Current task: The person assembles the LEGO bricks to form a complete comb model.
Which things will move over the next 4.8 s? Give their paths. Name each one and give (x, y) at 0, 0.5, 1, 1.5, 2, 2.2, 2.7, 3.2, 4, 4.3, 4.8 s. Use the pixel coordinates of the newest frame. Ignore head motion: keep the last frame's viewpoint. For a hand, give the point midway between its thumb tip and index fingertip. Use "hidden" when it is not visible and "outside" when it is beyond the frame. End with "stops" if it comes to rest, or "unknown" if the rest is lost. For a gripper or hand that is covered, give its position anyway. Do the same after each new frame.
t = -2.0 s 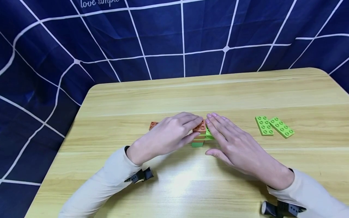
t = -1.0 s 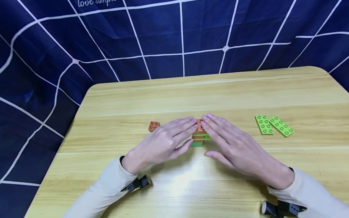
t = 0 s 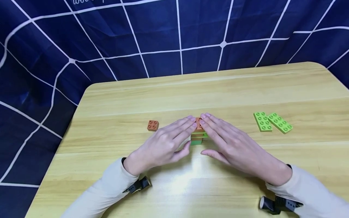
lime green 2x4 LEGO plate: (263, 121) (263, 121) (263, 122) (260, 123) (255, 120) (250, 117) (242, 115) (236, 114) (221, 120) (214, 122) (207, 124)
left hand: (199, 135) (199, 136) (200, 145) stops
right hand: (208, 139) (252, 116) (267, 121) (268, 122) (263, 119) (259, 117) (249, 114) (245, 114) (231, 120) (225, 123) (217, 125)

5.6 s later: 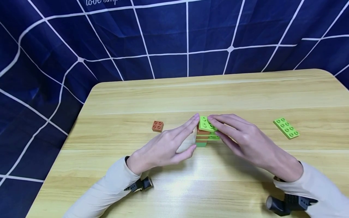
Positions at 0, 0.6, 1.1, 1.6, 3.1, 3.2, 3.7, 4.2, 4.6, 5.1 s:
left hand: (202, 134) (204, 138) (203, 136) (204, 138) (206, 143) (206, 143) (183, 126) (163, 128) (163, 127) (164, 131)
right hand: (218, 127) (217, 132) (215, 130) (215, 129) (221, 132) (221, 132) (222, 132) (217, 134) stops

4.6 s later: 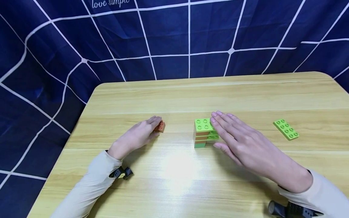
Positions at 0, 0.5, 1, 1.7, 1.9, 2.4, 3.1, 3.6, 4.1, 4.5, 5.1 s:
brown 2x2 LEGO brick: (160, 127) (161, 128) (167, 128) (177, 128) (177, 127) (180, 126) (189, 123) (199, 121) (203, 121) stops
left hand: (165, 127) (166, 131) (173, 130) (181, 129) (183, 129) (184, 126) (194, 122) (203, 121) (207, 120) (208, 121) (203, 127)
right hand: (220, 133) (219, 133) (218, 133) (218, 133) (218, 133) (218, 133) (217, 133) (217, 134) (216, 134) (214, 133) (212, 134)

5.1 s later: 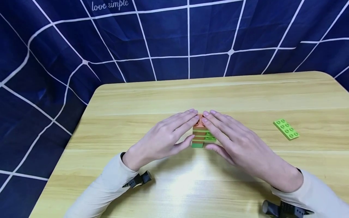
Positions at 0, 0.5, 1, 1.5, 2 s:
right hand: (210, 134) (211, 130) (212, 130) (210, 129) (209, 127)

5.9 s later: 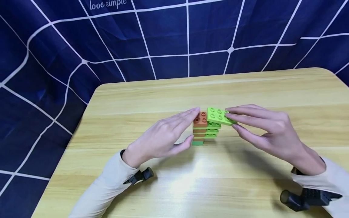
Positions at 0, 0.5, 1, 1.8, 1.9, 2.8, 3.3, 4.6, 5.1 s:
lime green 2x4 LEGO plate: (208, 126) (208, 126) (208, 126) (208, 126) (208, 126) (208, 126) (208, 126) (203, 122) (207, 115)
lime green 2x4 LEGO plate: (221, 116) (207, 119) (206, 118) (205, 117) (205, 116) (203, 117) (204, 116) (205, 111) (207, 102)
brown 2x2 LEGO brick: (200, 119) (200, 119) (200, 119) (200, 119) (200, 119) (200, 119) (200, 119) (198, 119) (204, 110)
left hand: (201, 124) (198, 122) (198, 123) (199, 126) (200, 127) (197, 129) (196, 127) (203, 126) (208, 123)
right hand: (237, 122) (223, 123) (219, 123) (217, 123) (218, 121) (214, 121) (214, 121) (212, 121) (218, 119)

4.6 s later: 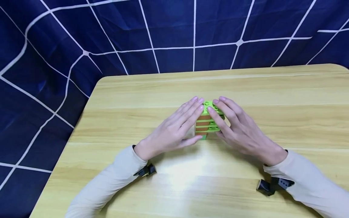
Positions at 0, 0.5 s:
lime green 2x4 LEGO plate: (209, 121) (213, 113)
lime green 2x4 LEGO plate: (210, 108) (213, 99)
brown 2x2 LEGO brick: (204, 117) (210, 107)

